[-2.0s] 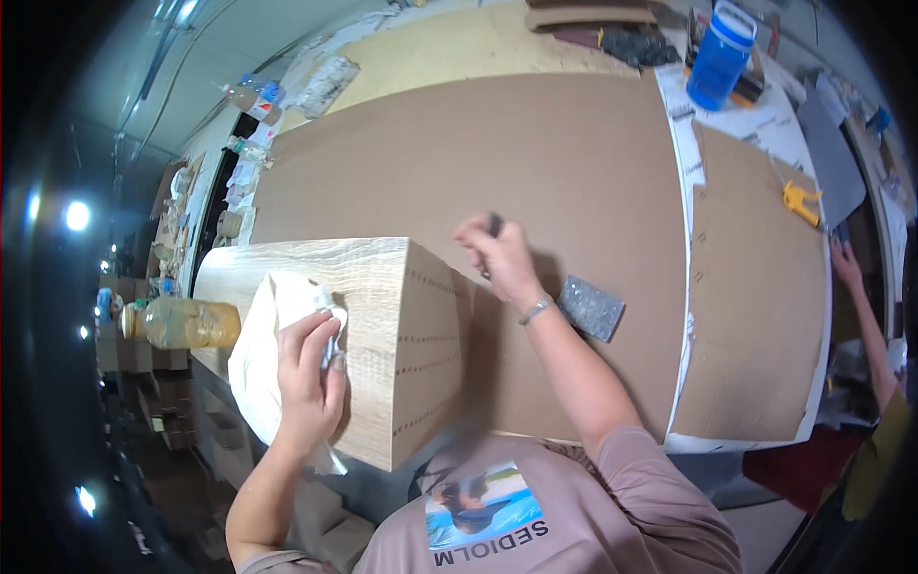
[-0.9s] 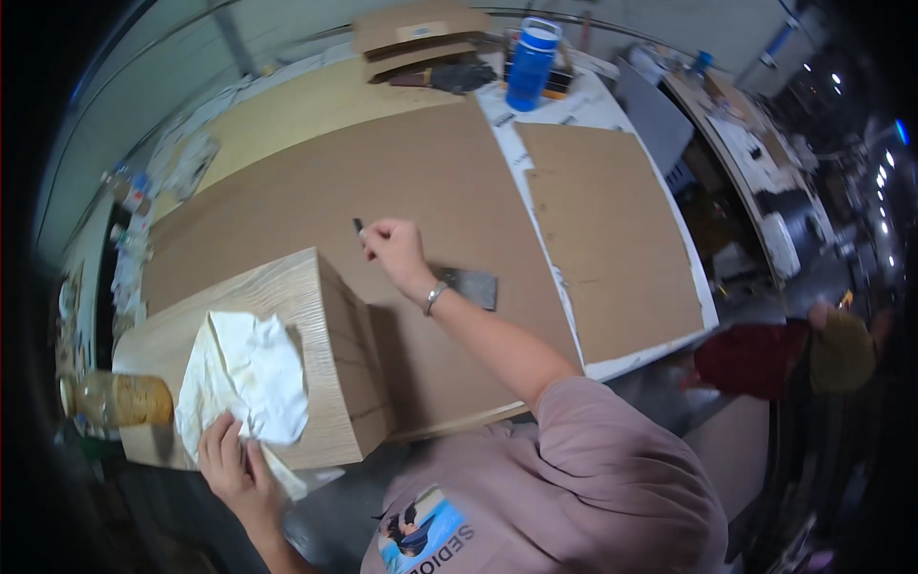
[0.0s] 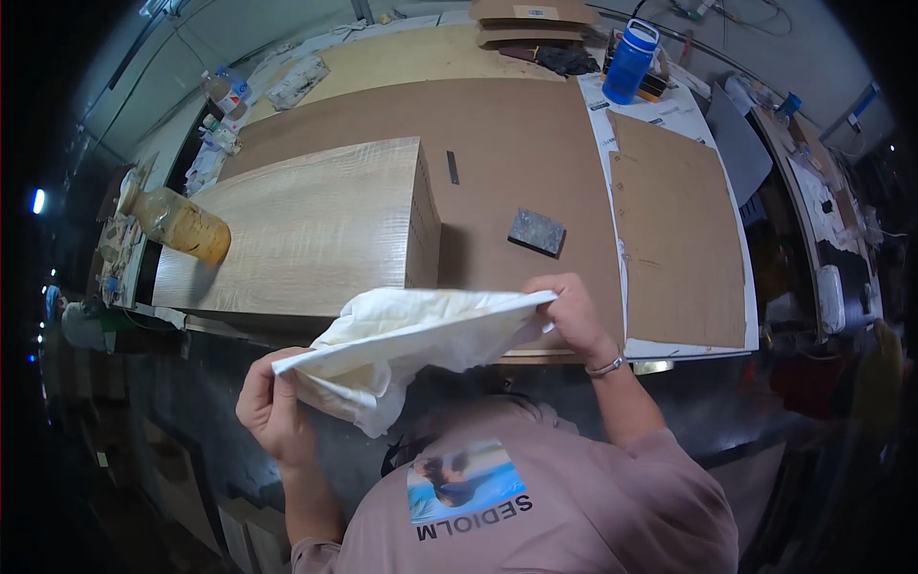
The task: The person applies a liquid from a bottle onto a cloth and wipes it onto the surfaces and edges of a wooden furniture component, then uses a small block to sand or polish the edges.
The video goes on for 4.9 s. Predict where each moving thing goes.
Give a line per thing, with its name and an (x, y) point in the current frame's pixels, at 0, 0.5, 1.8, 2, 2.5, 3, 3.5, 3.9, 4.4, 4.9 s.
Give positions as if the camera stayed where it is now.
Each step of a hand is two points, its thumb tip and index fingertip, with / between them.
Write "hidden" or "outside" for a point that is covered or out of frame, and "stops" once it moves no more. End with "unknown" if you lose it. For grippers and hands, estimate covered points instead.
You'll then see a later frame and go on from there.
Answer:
white cloth: (399, 342) (387, 436) (477, 384) (477, 370) (490, 303) (512, 274) (519, 278) (519, 276) (518, 272) (527, 193)
plastic bottle of amber liquid: (178, 224) (178, 224) (178, 224) (178, 224) (221, 269) (482, 308) (481, 335) (474, 333) (476, 337) (320, 286)
left hand: (288, 363)/(298, 354) (363, 449)/(369, 437) (272, 368)/(270, 352) (182, 263)/(161, 256) (228, 322)/(219, 251) (496, 349)/(455, 304) (492, 360)/(451, 322) (489, 356)/(451, 323) (488, 356)/(454, 329) (396, 308)/(312, 256)
right hand: (539, 307)/(518, 302) (442, 427)/(444, 416) (518, 338)/(481, 333) (535, 312)/(492, 306) (518, 261)/(495, 260) (530, 234)/(497, 247) (542, 233)/(507, 244) unknown

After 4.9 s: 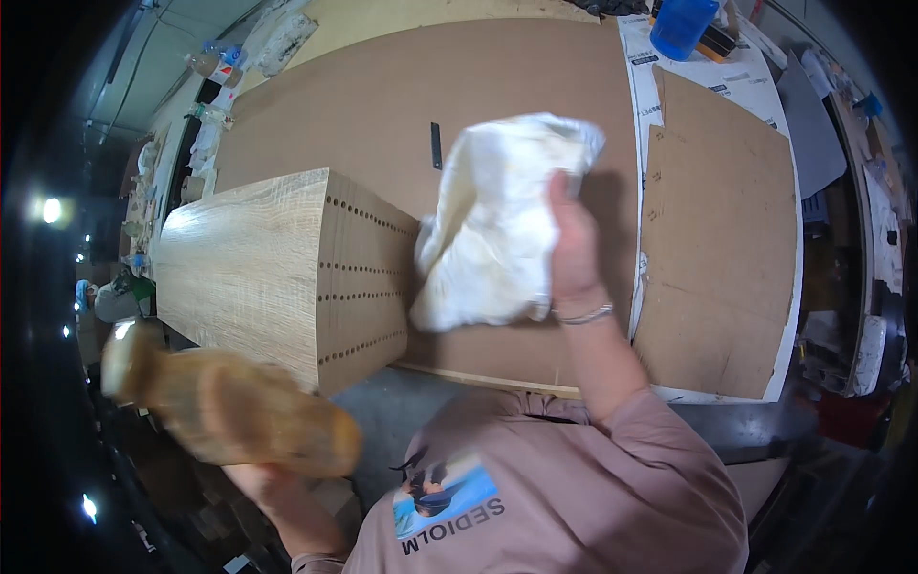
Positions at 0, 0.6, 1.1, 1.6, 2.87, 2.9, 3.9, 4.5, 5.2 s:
white cloth: (499, 218) (389, 160) (392, 158) (410, 179) (362, 152) (363, 151) (367, 155) (369, 154) (414, 169)
plastic bottle of amber liquid: (229, 406) (199, 302) (195, 296) (197, 299) (200, 289) stops
left hand: (270, 463)/(228, 358) (210, 339)/(185, 282) (228, 326)/(209, 263) (218, 315)/(215, 265) (271, 375)/(282, 355) (271, 375)/(282, 355) (282, 376)/(282, 353) (284, 381)/(282, 365) (288, 364)/(268, 328)
right hand: (545, 175)/(495, 170) (313, 201)/(315, 185) (359, 200)/(355, 186) (398, 206)/(397, 204) (331, 172)/(349, 188) (332, 173)/(349, 188) (356, 200)/(330, 188) (359, 186)/(338, 169) (409, 232)/(394, 204)

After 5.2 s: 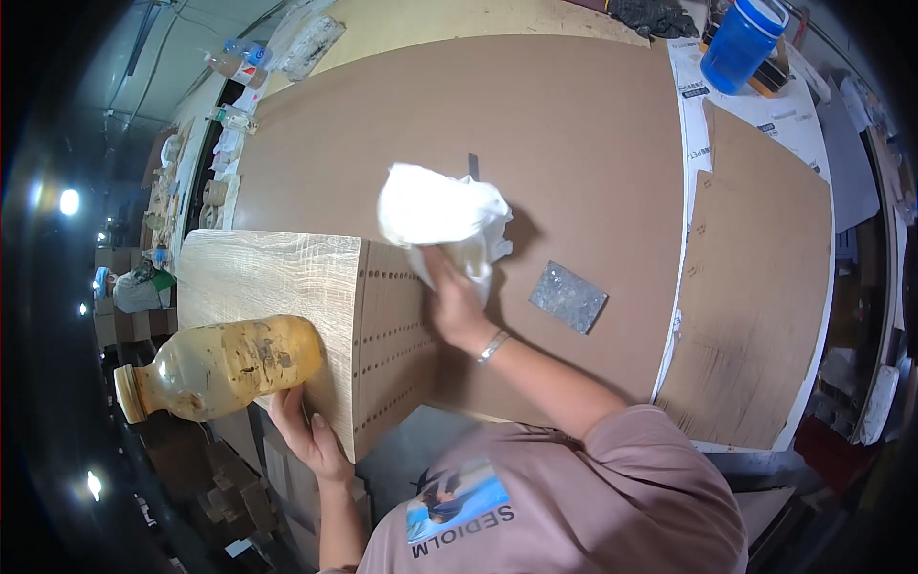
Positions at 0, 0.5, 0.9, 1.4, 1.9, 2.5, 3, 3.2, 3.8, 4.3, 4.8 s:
white cloth: (445, 215) (435, 232) (444, 231) (428, 207) (448, 232) (450, 233) (450, 226) (457, 228) (453, 225) (456, 220) (447, 225)
right hand: (439, 284)/(423, 253) (395, 299)/(386, 265) (430, 289)/(421, 253) (396, 248)/(377, 248) (410, 260)/(402, 261) (400, 265)/(396, 259) (431, 261)/(434, 260) (442, 250)/(443, 249) (428, 269)/(428, 263) (422, 253)/(421, 244) (422, 269)/(419, 255)

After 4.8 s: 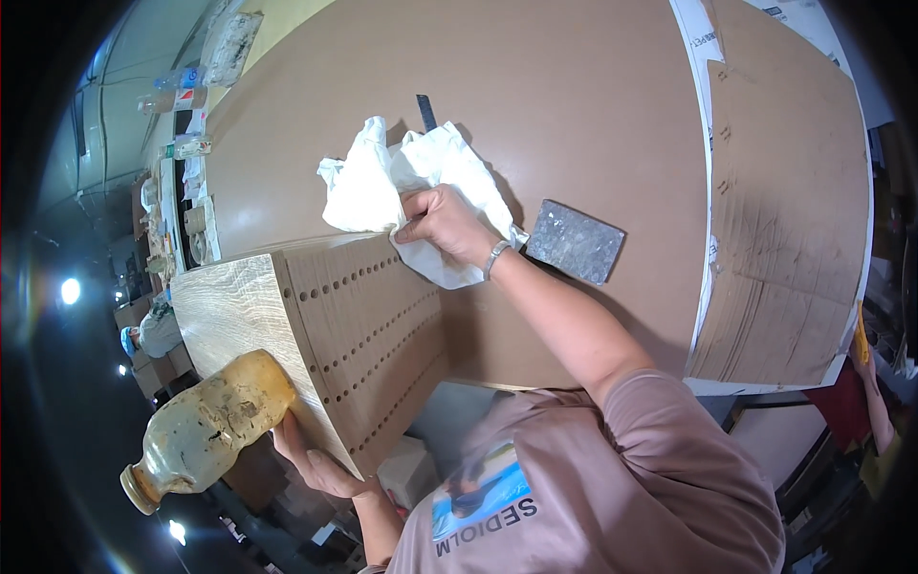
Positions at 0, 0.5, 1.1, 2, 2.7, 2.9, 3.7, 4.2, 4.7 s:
white cloth: (413, 184) (418, 181) (442, 195) (539, 254) (552, 304) (529, 322) (533, 352) (535, 347) (529, 345)
plastic bottle of amber liquid: (212, 425) (212, 425) (212, 425) (212, 425) (269, 524) (460, 444) (465, 442) (457, 440) (458, 435)
left hand: (315, 459)/(282, 411) (313, 456)/(283, 410) (311, 455)/(282, 409) (264, 462)/(229, 434) (339, 555)/(262, 477) (483, 500)/(438, 431) (475, 474)/(453, 432) (465, 469)/(446, 432) (470, 471)/(451, 426)
right hand: (397, 241)/(391, 226) (393, 243)/(389, 224) (446, 265)/(454, 263) (654, 239)/(604, 171) (568, 315)/(540, 293) (549, 346)/(515, 319) (566, 374)/(520, 356) (569, 365)/(522, 345) (577, 354)/(526, 330)

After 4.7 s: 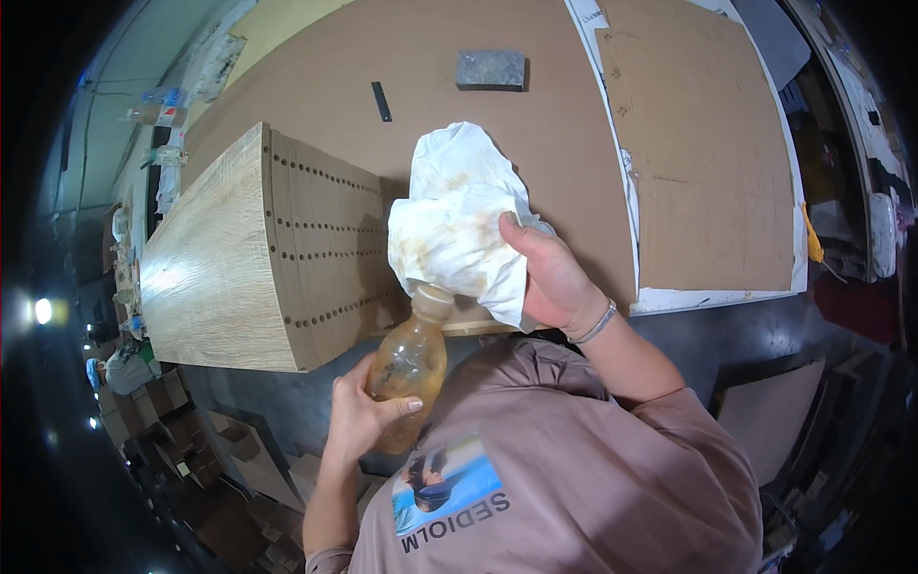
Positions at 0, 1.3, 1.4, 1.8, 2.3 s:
white cloth: (462, 218) (335, 99) (339, 107) (331, 111) (368, 117)
plastic bottle of amber liquid: (409, 366) (159, 325) stops
left hand: (425, 404)/(401, 358) (184, 338)/(162, 289) stops
right hand: (505, 212)/(459, 214) (270, 155)/(264, 147) (270, 159)/(264, 149) (276, 154)/(269, 134) (318, 159)/(304, 143)

